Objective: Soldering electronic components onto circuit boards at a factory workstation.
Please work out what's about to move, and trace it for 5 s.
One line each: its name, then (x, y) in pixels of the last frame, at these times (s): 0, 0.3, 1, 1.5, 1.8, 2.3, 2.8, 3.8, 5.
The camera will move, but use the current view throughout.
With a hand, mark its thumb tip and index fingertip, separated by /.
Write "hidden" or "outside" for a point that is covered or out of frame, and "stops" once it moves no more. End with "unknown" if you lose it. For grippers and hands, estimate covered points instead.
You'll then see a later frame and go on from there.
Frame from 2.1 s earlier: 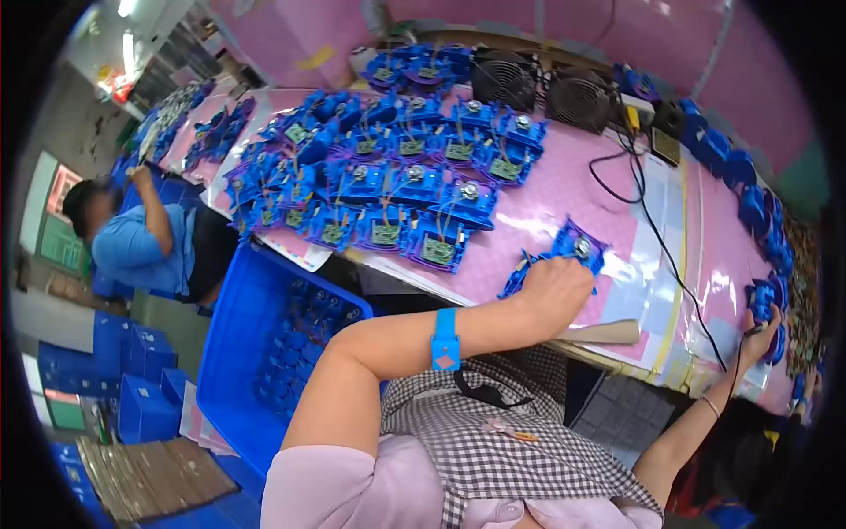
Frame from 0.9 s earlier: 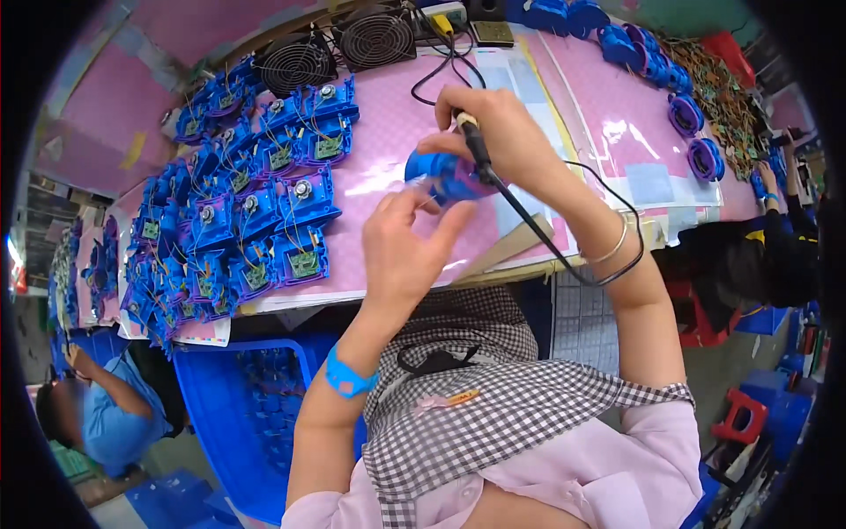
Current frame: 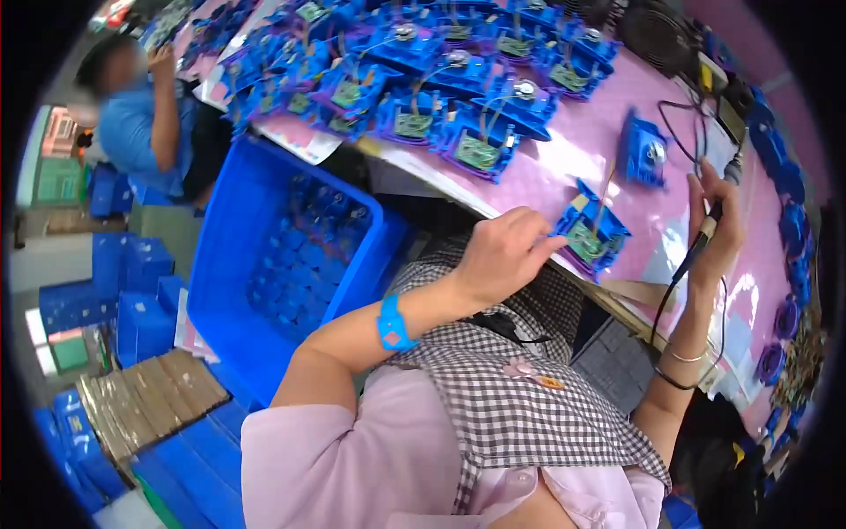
soldering iron: (710, 222) (652, 206) (692, 289) (665, 299) (664, 292) (660, 292) (651, 302) (673, 304) (672, 304)
blue shell half with speaker: (644, 151) (622, 140) (649, 201) stops
blue shell half with circuit board: (590, 234) (547, 234) (596, 249) stops
left hand: (563, 240)/(545, 233) (516, 244)/(500, 241) (543, 240)/(532, 229) (599, 185)/(612, 184) (616, 187)/(623, 181) (614, 184)/(619, 180) (617, 191)/(625, 186) (628, 209)/(641, 198) (623, 215)/(625, 205)
right hand: (703, 175)/(712, 192) (629, 216)/(661, 222) (647, 254)/(655, 257) (659, 287)/(664, 273) (656, 278)/(661, 262) (650, 280)/(658, 263) (644, 283)/(656, 267) (663, 285)/(669, 273) (664, 289)/(668, 276)

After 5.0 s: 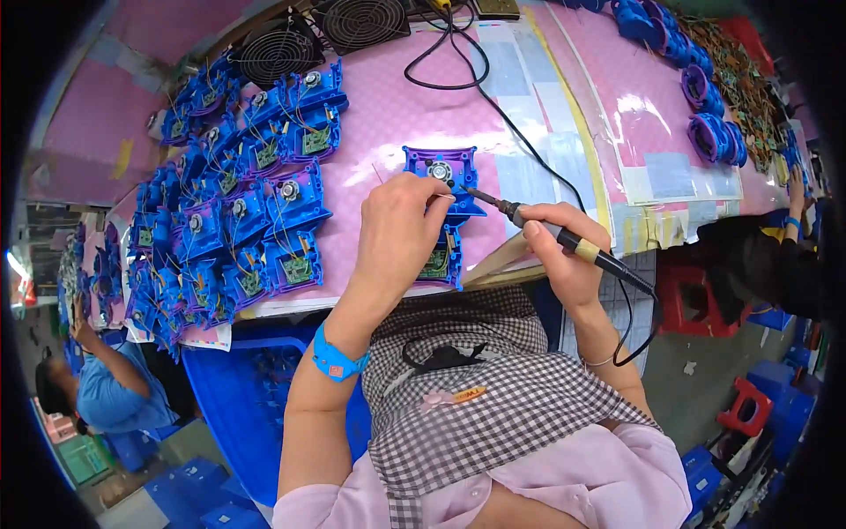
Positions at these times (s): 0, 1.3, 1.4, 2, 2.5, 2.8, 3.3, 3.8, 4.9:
soldering iron: (553, 230) (572, 228) (572, 228) (556, 234) (538, 228) (549, 231) (541, 231) (567, 219) (722, 172)
blue shell half with speaker: (443, 179) (443, 179) (443, 179) (443, 179) (443, 179) (443, 179) (443, 179) (443, 179) (292, 148)
blue shell half with circuit board: (440, 259) (440, 259) (440, 259) (440, 259) (440, 259) (440, 259) (440, 259) (440, 259) (246, 199)
left hand: (446, 201)/(442, 190) (448, 199)/(443, 191) (448, 199)/(443, 191) (405, 191)/(390, 183) (425, 198)/(426, 187) (426, 199)/(427, 188) (426, 198)/(427, 187) (426, 193)/(427, 184) (376, 221)/(362, 206)
right hand: (531, 226)/(527, 212) (555, 223)/(551, 207) (556, 223)/(551, 207) (546, 226)/(540, 209) (515, 222)/(508, 207) (520, 223)/(513, 209) (529, 224)/(522, 208) (537, 213)/(530, 197) (713, 139)/(722, 135)

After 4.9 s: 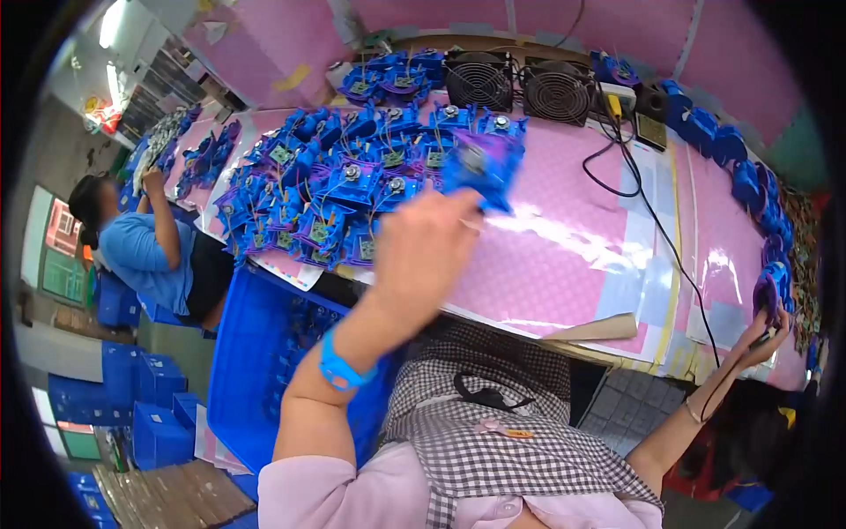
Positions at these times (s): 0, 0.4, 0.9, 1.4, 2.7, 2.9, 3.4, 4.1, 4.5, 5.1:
soldering iron: (764, 336) (686, 286) (630, 254) (627, 271) (688, 309) (640, 321) (617, 314) (628, 322) (631, 313) (630, 315)
blue shell half with speaker: (478, 167) (379, 113) (411, 114) stops
blue shell half with circuit board: (394, 176) (363, 154) (397, 153) stops
blue shell half with speaker: (772, 287) (651, 231) (576, 243) (602, 224) (567, 244) stops
blue shell half with circuit board: (767, 303) (647, 257) (563, 282) (541, 290) (574, 293) stops
left hand: (513, 255)/(508, 239) (368, 113)/(366, 115) (473, 229)/(468, 255) (532, 295)/(504, 300) (130, 145)/(127, 148) (475, 205)/(477, 192) (532, 247)/(535, 242) (539, 252)/(543, 245) (553, 258)/(566, 243) (555, 257)/(570, 242)
right hand: (767, 305)/(775, 303) (680, 273)/(696, 269) (608, 271)/(624, 254) (613, 255)/(625, 249) (716, 320)/(685, 276) (649, 308)/(644, 296) (600, 300)/(605, 285) (598, 312)/(605, 296) (618, 301)/(619, 289) (614, 302)/(616, 291)

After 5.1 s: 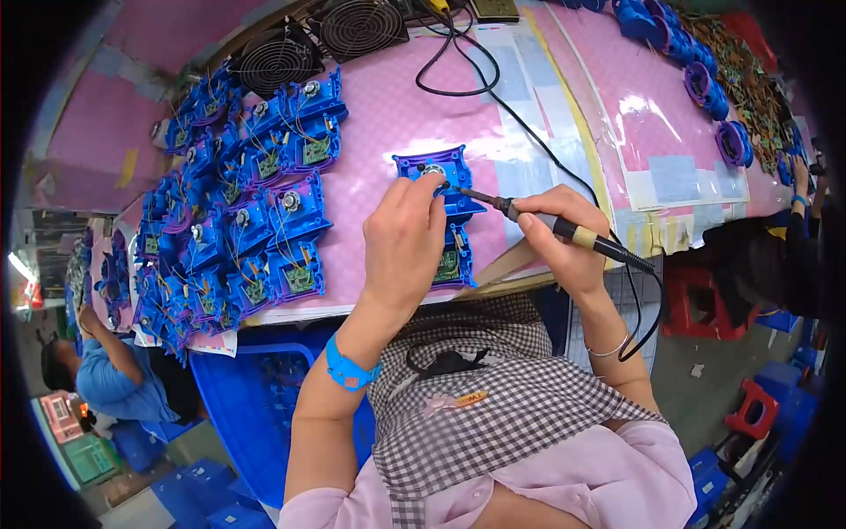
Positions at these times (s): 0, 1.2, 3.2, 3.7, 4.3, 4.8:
soldering iron: (553, 225) (561, 226) (559, 227) (559, 232) (578, 218) (556, 230)
left hand: (432, 201)/(439, 177) (398, 207)/(385, 215) (438, 203)/(435, 194) (439, 203)/(434, 195) (435, 202)/(432, 185) (408, 199)/(393, 194)
right hand: (526, 219)/(522, 205) (535, 216)/(531, 203) (534, 220)/(530, 207) (529, 226)/(526, 212) (555, 207)/(548, 187) (533, 219)/(529, 208)

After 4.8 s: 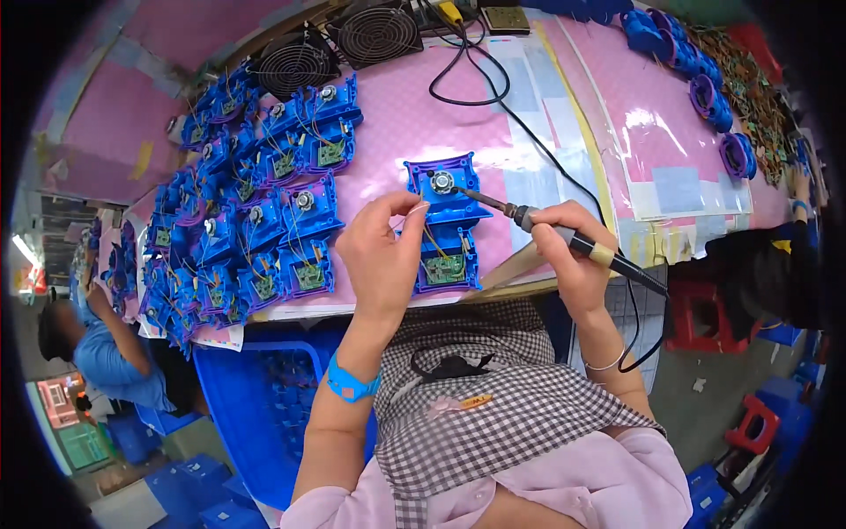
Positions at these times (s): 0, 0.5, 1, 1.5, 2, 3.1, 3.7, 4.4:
soldering iron: (562, 235) (541, 231) (564, 231) (587, 226) (647, 207) (713, 181) (548, 168) (592, 220)
blue shell half with speaker: (444, 189) (444, 189) (444, 189) (444, 189) (450, 171) hidden (253, 132) (253, 132)
blue shell half with circuit board: (447, 263) (447, 263) (447, 263) (447, 263) (389, 217) hidden (245, 189) (245, 189)
blue shell half with speaker: (740, 151) (740, 151) (740, 151) (740, 151) (740, 151) (697, 127) (465, 165) (457, 184)
blue shell half with circuit board: (735, 163) (735, 163) (735, 163) (735, 163) (735, 163) (681, 139) (452, 255) (457, 260)
left hand: (421, 200)/(406, 196) (436, 200)/(431, 194) (437, 202)/(433, 196) (437, 198)/(433, 192) (447, 227)/(444, 226) (298, 257)/(317, 305) (449, 250)/(416, 259) (353, 231)/(351, 214)
right hand: (540, 224)/(537, 213) (514, 225)/(513, 212) (524, 225)/(522, 211) (564, 218)/(562, 203) (611, 174)/(596, 159) (687, 145)/(708, 139) (496, 151)/(525, 138) (600, 224)/(570, 175)

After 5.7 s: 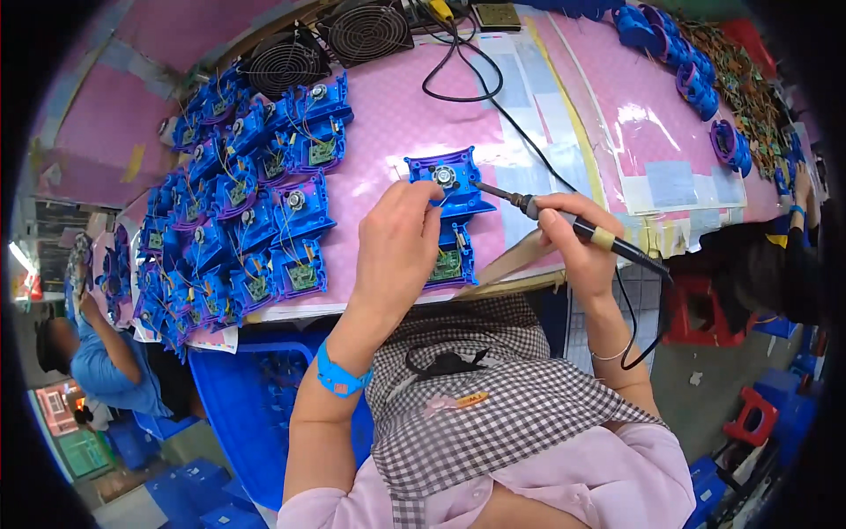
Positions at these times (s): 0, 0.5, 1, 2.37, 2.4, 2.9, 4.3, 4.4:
left hand: (430, 211)/(433, 198) (450, 201)/(451, 187) (442, 190)/(442, 178) (452, 203)/(449, 194) (452, 204)/(449, 194) (452, 203)/(449, 194) (412, 200)/(398, 195) (410, 203)/(398, 197)

